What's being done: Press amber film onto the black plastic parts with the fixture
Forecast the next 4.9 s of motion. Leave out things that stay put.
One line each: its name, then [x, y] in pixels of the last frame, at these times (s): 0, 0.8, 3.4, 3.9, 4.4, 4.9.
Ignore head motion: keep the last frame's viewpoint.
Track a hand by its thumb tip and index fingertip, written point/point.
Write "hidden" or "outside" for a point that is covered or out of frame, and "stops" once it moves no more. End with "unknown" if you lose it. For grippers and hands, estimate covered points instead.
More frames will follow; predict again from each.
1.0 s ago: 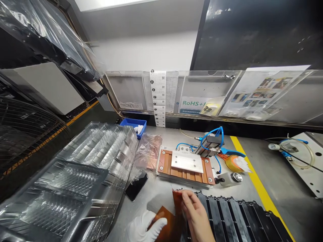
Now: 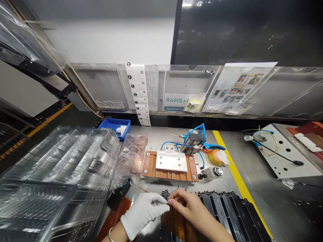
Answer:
amber film piece: [175, 220] [172, 163] [173, 161] [173, 161] hidden hidden
black plastic panel: hidden hidden hidden [172, 168] [175, 161] [174, 161]
left hand: [167, 207]/[167, 212] [160, 157]/[155, 163] unknown
right hand: [169, 201]/[168, 204] [186, 161]/[191, 169] unknown

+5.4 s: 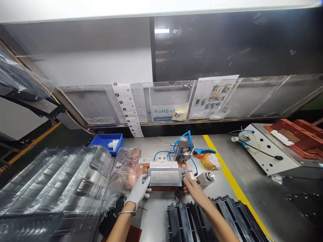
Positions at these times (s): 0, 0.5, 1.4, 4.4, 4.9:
stack of amber film sheets: [132, 234] [132, 234] [132, 234] outside outside
black plastic panel: [166, 177] [163, 216] [165, 224] outside outside
left hand: [149, 177]/[149, 176] [133, 207]/[139, 203] [156, 235]/[164, 225] outside outside
right hand: [183, 177]/[181, 178] [197, 222]/[190, 206] [184, 238]/[182, 222] unknown

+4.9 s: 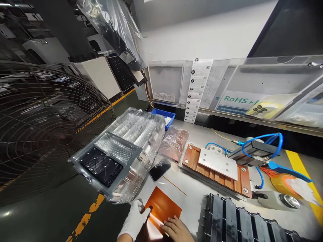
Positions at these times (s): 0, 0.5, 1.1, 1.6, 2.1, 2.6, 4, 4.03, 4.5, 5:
amber film piece: hidden hidden [185, 208] [200, 197] [239, 196] [215, 201] [216, 163] [216, 163] [217, 162] [218, 161]
stack of amber film sheets: [163, 209] [165, 213] [197, 231] [186, 212] [180, 201] [196, 190] stops
left hand: [147, 207]/[143, 207] [159, 210]/[162, 204] [184, 211]/[185, 213] unknown
right hand: outside/[161, 227] [169, 217]/[166, 205] [190, 208]/[188, 209] [209, 197]/[202, 199] [277, 197]/[269, 196] [217, 185]/[213, 189] [235, 163]/[241, 173] [235, 163]/[241, 173] [236, 163]/[248, 173] [262, 182]/[264, 187]

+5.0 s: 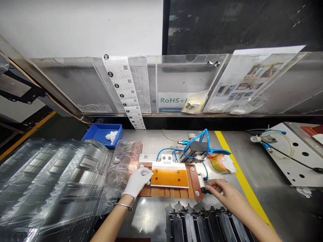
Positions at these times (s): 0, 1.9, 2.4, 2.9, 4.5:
black plastic panel: hidden [167, 211] [170, 190] [170, 179] outside
left hand: [154, 173]/[151, 175] [161, 218]/[157, 209] [167, 204]/[167, 200] [174, 200]/[175, 193] [131, 238]/[126, 217]

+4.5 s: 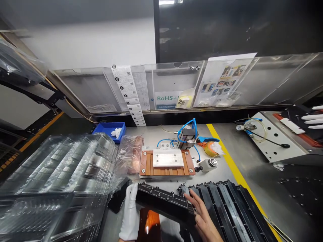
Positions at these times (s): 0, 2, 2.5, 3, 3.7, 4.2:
black plastic panel: [166, 204] [157, 211] [159, 213] [159, 214] [152, 222] [155, 225]
left hand: [140, 200]/[135, 186] [159, 219]/[167, 214] unknown
right hand: [197, 213]/[188, 193] [173, 219]/[166, 209] [174, 221]/[168, 208] [176, 217]/[171, 207] [170, 199]/[165, 196] [164, 200]/[161, 201]

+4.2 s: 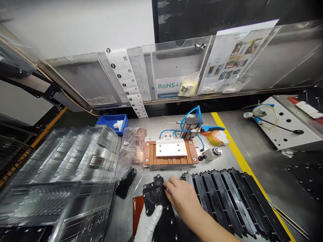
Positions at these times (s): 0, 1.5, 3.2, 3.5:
black plastic panel: [159, 210] [157, 213] hidden outside
left hand: [161, 202]/[158, 192] [152, 208]/[154, 200] unknown
right hand: [168, 187]/[165, 188] [164, 202]/[160, 200] [169, 206]/[172, 199] outside/[164, 222]

